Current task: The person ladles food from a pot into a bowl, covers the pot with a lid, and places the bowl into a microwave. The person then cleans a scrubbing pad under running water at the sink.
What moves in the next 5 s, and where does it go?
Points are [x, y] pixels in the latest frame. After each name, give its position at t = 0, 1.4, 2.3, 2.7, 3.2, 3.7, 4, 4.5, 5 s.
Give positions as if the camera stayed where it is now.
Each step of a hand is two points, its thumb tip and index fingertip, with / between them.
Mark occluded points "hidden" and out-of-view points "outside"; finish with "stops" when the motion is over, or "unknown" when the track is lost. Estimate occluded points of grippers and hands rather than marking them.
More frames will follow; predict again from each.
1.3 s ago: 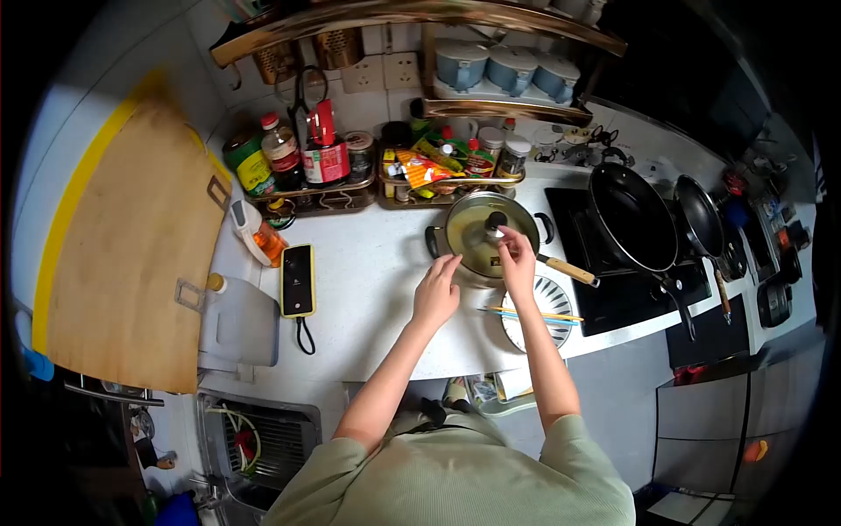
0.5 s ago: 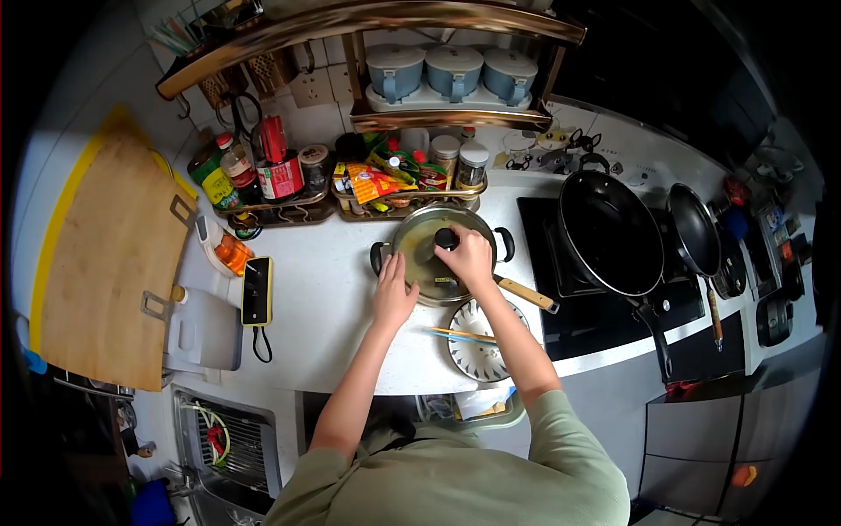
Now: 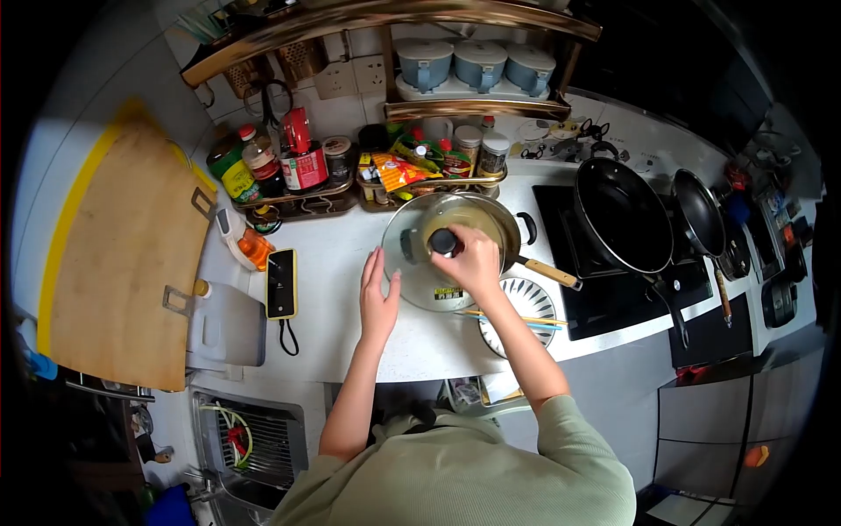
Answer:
glass pot lid with black knob: [440, 250] [366, 313] stops
pair of blue and orange chopsticks: [526, 320] [526, 320] [509, 320] [512, 318] [505, 328] [451, 331] [436, 319] [429, 322] [486, 330]
left hand: [396, 275]/[380, 249] [340, 331]/[325, 314] [455, 342]/[451, 316] [498, 343]/[499, 339] [492, 333]/[492, 329] [441, 337]/[439, 336] [442, 341]/[436, 334] [445, 343]/[442, 341] [469, 331]/[470, 323]
right hand: [440, 251]/[449, 231] [360, 317]/[364, 301] [502, 318]/[501, 310] [533, 329]/[536, 317] [522, 346]/[520, 336] [451, 358]/[451, 334] [447, 348]/[445, 325] [444, 347]/[442, 326] [565, 331]/[566, 319]

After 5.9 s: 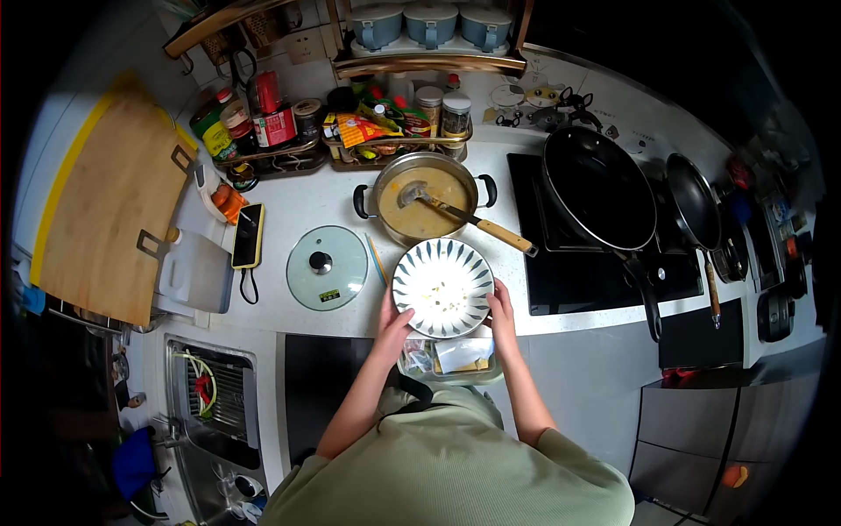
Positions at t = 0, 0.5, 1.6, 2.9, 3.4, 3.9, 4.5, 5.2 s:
white bowl with blue leaf pattern: [443, 288] [401, 304] [379, 288] [393, 277] stops
metal ladle with wooden handle: [460, 214] [454, 215] [468, 211] [471, 226] [448, 280] [450, 294] [471, 251] [463, 202]
left hand: [413, 312]/[396, 280] [362, 329]/[367, 308] [353, 321]/[357, 302] [362, 303]/[369, 290] stops
right hand: [492, 295]/[493, 279] [482, 245]/[486, 220] [502, 211]/[493, 215] [540, 229]/[528, 234] [508, 286]/[497, 291] [496, 341]/[490, 339] [547, 258]/[535, 261] [488, 228]/[488, 226]

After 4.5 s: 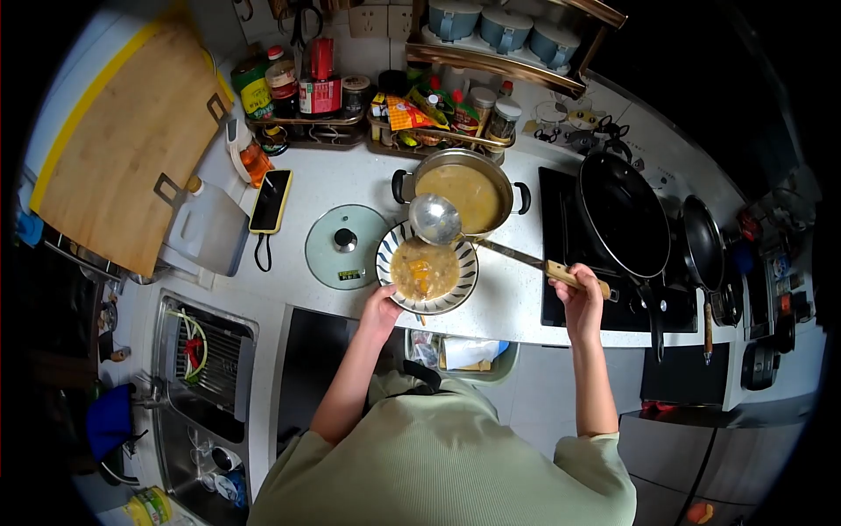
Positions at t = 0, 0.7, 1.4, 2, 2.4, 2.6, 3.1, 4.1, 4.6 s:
metal ladle with wooden handle: [510, 252] [507, 204] [503, 214] [514, 215] [519, 227] [509, 251] [495, 278] [521, 215] [500, 225]
right hand: [582, 271]/[570, 272] [529, 234]/[529, 232] [553, 222]/[545, 223] [566, 226]/[557, 226] [583, 238]/[572, 239] [576, 260]/[565, 262] [544, 321]/[540, 317] [562, 234]/[556, 233] [533, 238]/[530, 240]

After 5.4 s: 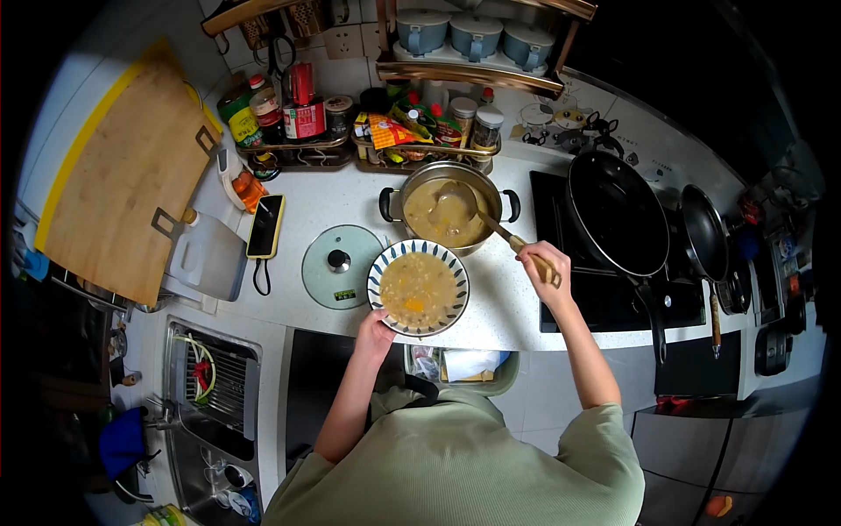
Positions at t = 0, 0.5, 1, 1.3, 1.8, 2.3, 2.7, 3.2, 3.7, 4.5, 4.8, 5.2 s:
metal ladle with wooden handle: [497, 229] [497, 230] [502, 226] [504, 226] [505, 225] [505, 226] [506, 227] [504, 238] [506, 246] [494, 301] [490, 303] [500, 279]
right hand: [526, 253]/[525, 253] [546, 233]/[536, 234] [542, 232]/[534, 233] [541, 234]/[534, 234] [541, 235]/[534, 235] [539, 235]/[533, 236] [544, 237]/[537, 238] [550, 245]/[541, 247] [565, 258]/[555, 260] [544, 351]/[542, 349] [536, 366]/[537, 363] [581, 295]/[565, 299]

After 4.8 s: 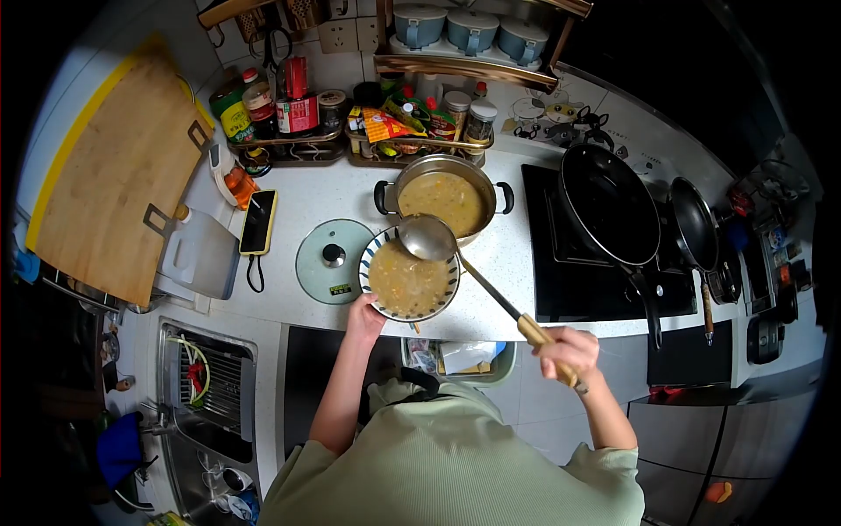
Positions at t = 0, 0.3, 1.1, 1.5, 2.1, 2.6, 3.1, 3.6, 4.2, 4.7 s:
white bowl with blue leaf pattern: [410, 274] [407, 274] [410, 281] [411, 279] [411, 274] [413, 276] [413, 274] [410, 275] [401, 298] [396, 303]
metal ladle with wooden handle: [491, 291] [499, 268] [487, 221] [488, 224] [505, 221] [501, 262] [502, 282] [510, 241] [484, 212] [482, 224]
right hand: [540, 352]/[540, 348] [579, 282]/[563, 286] [520, 232]/[514, 235] [531, 230]/[522, 232] [564, 225]/[553, 228] [569, 269]/[559, 277] [550, 339]/[550, 339] [587, 254]/[571, 256] [512, 228]/[511, 227] [515, 230]/[511, 224]

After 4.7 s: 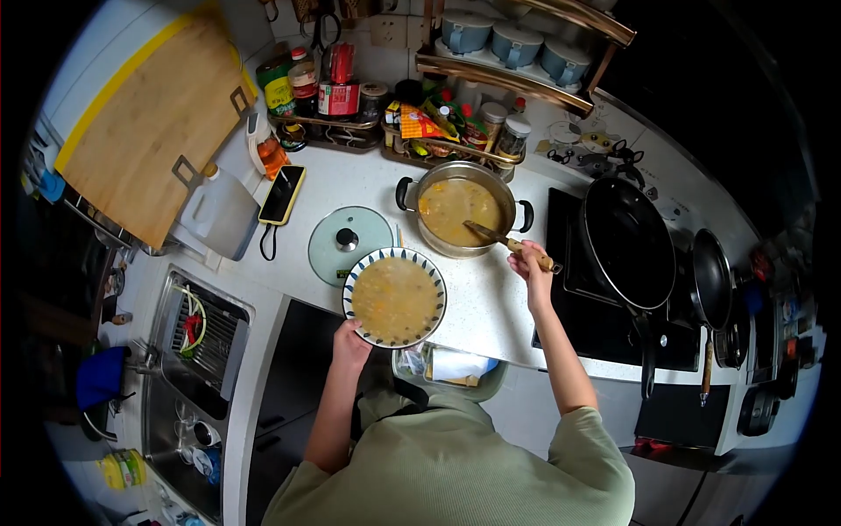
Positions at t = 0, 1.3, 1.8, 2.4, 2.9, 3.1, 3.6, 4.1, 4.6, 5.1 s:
glass pot lid with black knob: [350, 245] [350, 245] [350, 245] [350, 245] [342, 242] [329, 232] [435, 205] [465, 197] stops
white bowl with blue leaf pattern: [394, 297] [460, 306] stops
left hand: [356, 322]/[366, 305] [423, 306]/[423, 305] [428, 301]/[427, 305] [341, 255]/[333, 240] [332, 242]/[331, 232] [325, 236]/[319, 218] [429, 210]/[428, 190] [466, 201]/[465, 182] [467, 202]/[467, 183] [459, 201]/[458, 182]
right hand: [527, 249]/[524, 243] [500, 320]/[493, 311] [502, 321]/[493, 314] [357, 253]/[361, 232] [331, 244]/[336, 230] [319, 234]/[326, 216] [429, 204]/[441, 185] [465, 190]/[474, 178] stops

